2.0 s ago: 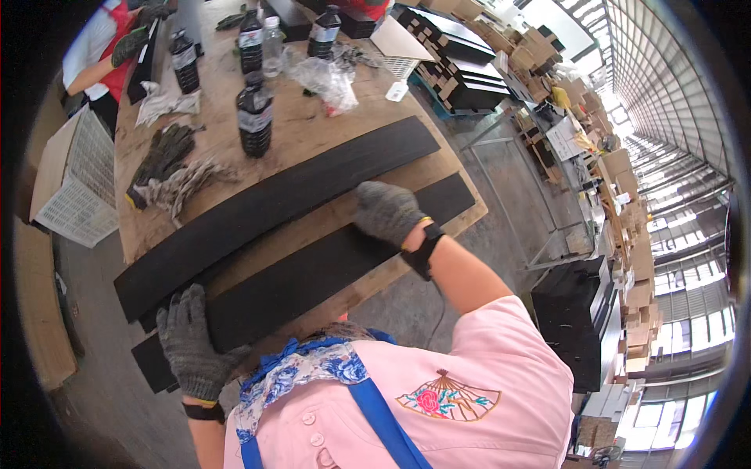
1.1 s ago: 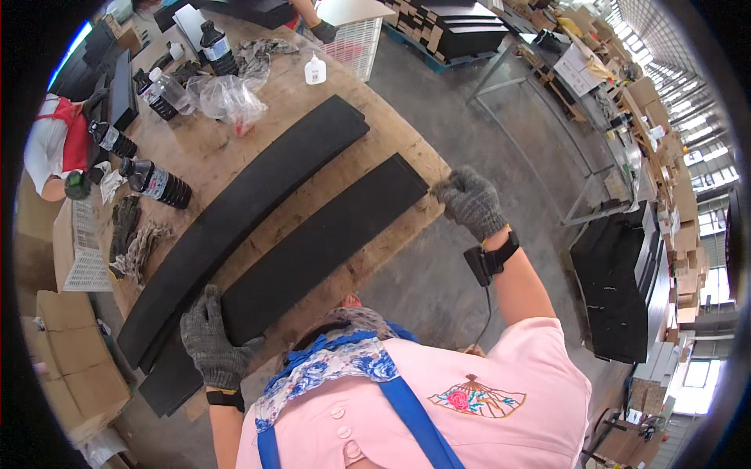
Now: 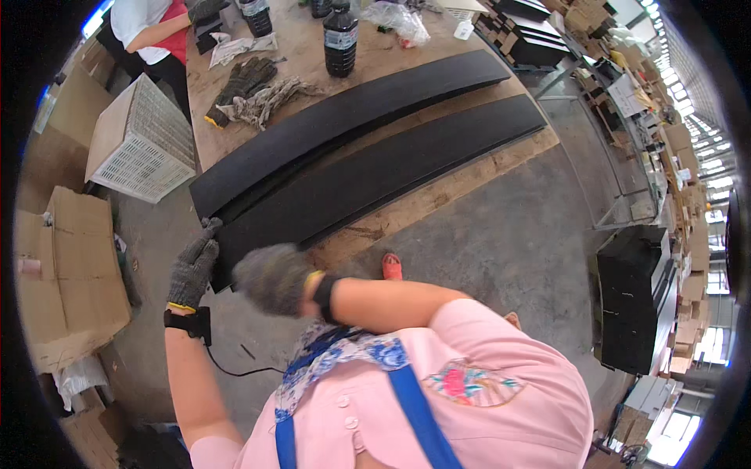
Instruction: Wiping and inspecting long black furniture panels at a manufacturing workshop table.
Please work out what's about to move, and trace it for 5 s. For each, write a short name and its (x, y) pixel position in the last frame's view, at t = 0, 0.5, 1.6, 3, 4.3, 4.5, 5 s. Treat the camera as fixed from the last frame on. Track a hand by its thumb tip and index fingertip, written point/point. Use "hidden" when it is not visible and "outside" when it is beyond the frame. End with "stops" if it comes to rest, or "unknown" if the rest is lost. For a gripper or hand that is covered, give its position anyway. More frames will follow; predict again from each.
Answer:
long black panel: (370, 176) (425, 147) (420, 71) (402, 79) stops
green sponge with black stains: hidden hidden (480, 132) (522, 102) (648, 112) (637, 81) hidden
left hand: (213, 244)/(215, 227) (326, 197)/(320, 151) (361, 130)/(367, 59) (517, 151)/(502, 114) unknown
right hand: (254, 288)/(254, 281) (295, 277)/(297, 264) (485, 121)/(477, 120) (531, 98)/(513, 91) (659, 97)/(652, 76) (648, 113)/(642, 84) (660, 47)/(640, 18)

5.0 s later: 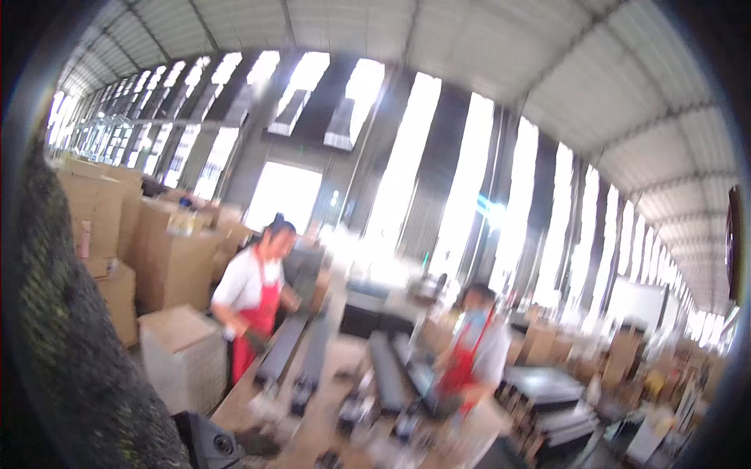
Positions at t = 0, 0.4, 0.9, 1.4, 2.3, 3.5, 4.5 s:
plastic bottle of black liquid: (327, 461) (327, 461) (327, 461) (336, 459) outside hidden hidden
left hand: (198, 287)/(168, 192) (277, 323)/(233, 222) (327, 453)/(296, 372) (335, 441)/(339, 450) outside unknown
right hand: outside (550, 461)/(541, 453) outside outside outside unknown

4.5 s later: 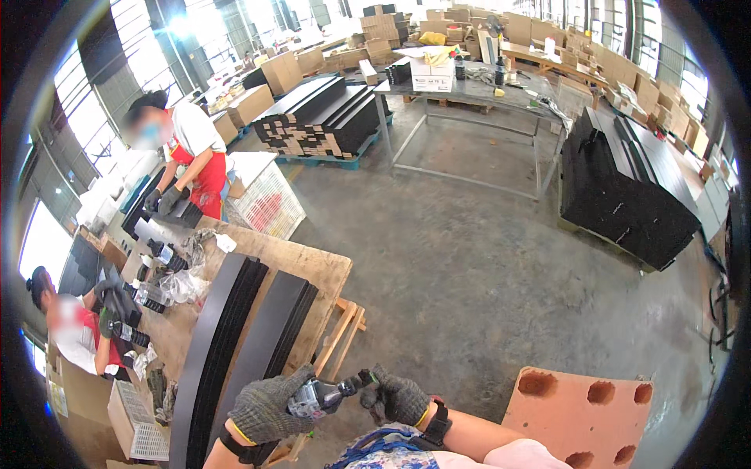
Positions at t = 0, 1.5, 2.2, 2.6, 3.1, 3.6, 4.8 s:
plastic bottle of black liquid: (313, 399) (329, 399) (329, 393) (330, 397) (296, 374) (329, 383) (171, 351)
left hand: (320, 425)/(309, 374) (328, 417)/(322, 373) (329, 408)/(329, 367) (335, 416)/(330, 371) (350, 383)/(357, 357) (335, 392)/(339, 364) (164, 354)/(167, 350)
right hand: (380, 369)/(359, 380) (382, 375)/(369, 387) (389, 369)/(372, 380) (390, 369)/(371, 380) (381, 373)/(362, 386) (389, 369)/(377, 383) (324, 275)/(312, 284)

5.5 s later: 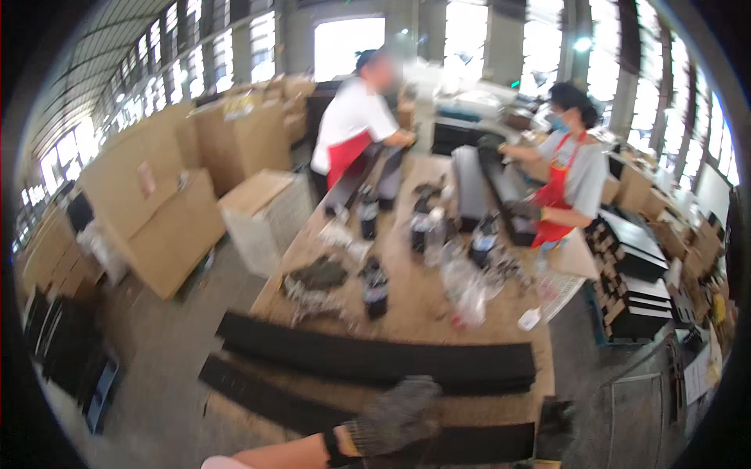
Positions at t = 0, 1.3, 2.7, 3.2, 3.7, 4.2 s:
green sponge with black stains: (554, 413) hidden (256, 375) hidden hidden hidden
left hand: (424, 426)/(427, 386) (234, 388)/(235, 377) (239, 392)/(237, 379) (234, 392)/(229, 375) (248, 392)/(236, 350) (355, 431)/(358, 398)
right hand: (553, 413)/(547, 404) (246, 330)/(251, 319) (249, 368)/(266, 367) (285, 383)/(300, 383) (347, 398)/(354, 398) (459, 408)/(465, 407)

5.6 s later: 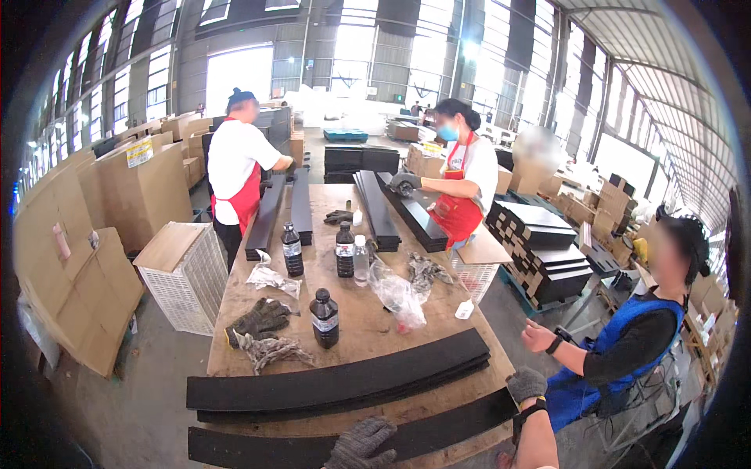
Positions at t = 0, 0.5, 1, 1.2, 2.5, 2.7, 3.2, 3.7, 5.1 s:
green sponge with black stains: hidden hidden hidden hidden (462, 405) (453, 403) (507, 395) hidden hidden
left hand: (394, 456)/(391, 431) (401, 454)/(398, 429) (402, 454)/(399, 430) (402, 452)/(399, 426) (247, 392)/(248, 385) (362, 446)/(363, 444) outside/(346, 427) outside/(345, 430) outside/(340, 428)
right hand: (510, 376)/(517, 379) (490, 339)/(489, 334) (477, 317)/(471, 317) (480, 306)/(474, 310) (472, 397)/(463, 398) (467, 395)/(457, 397) (515, 391)/(510, 393) (415, 414)/(421, 416) (463, 443)/(469, 431)

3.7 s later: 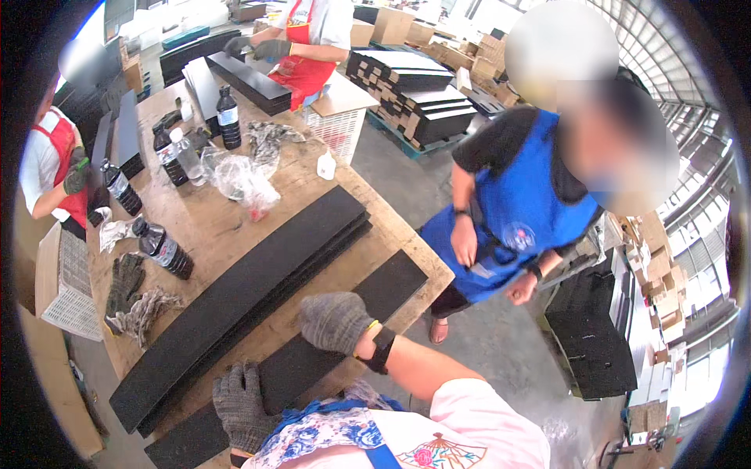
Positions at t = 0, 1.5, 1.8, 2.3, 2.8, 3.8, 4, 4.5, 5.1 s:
green sponge with black stains: hidden hidden hidden hidden hidden hidden hidden (358, 401) (450, 296)
left hand: (280, 412)/(249, 365) (280, 417)/(243, 366) (283, 416)/(248, 369) (284, 411)/(248, 369) (154, 441)/(141, 428) (159, 441)/(159, 431) (160, 446)/(159, 435) (271, 432)/(228, 397) (292, 381)/(284, 346)
right hand: (306, 317)/(314, 317) (377, 329)/(377, 314) (412, 297)/(414, 285) (385, 331)/(385, 311) (352, 358)/(350, 341) outside outside (370, 402)/(361, 391) (460, 289)/(450, 284)

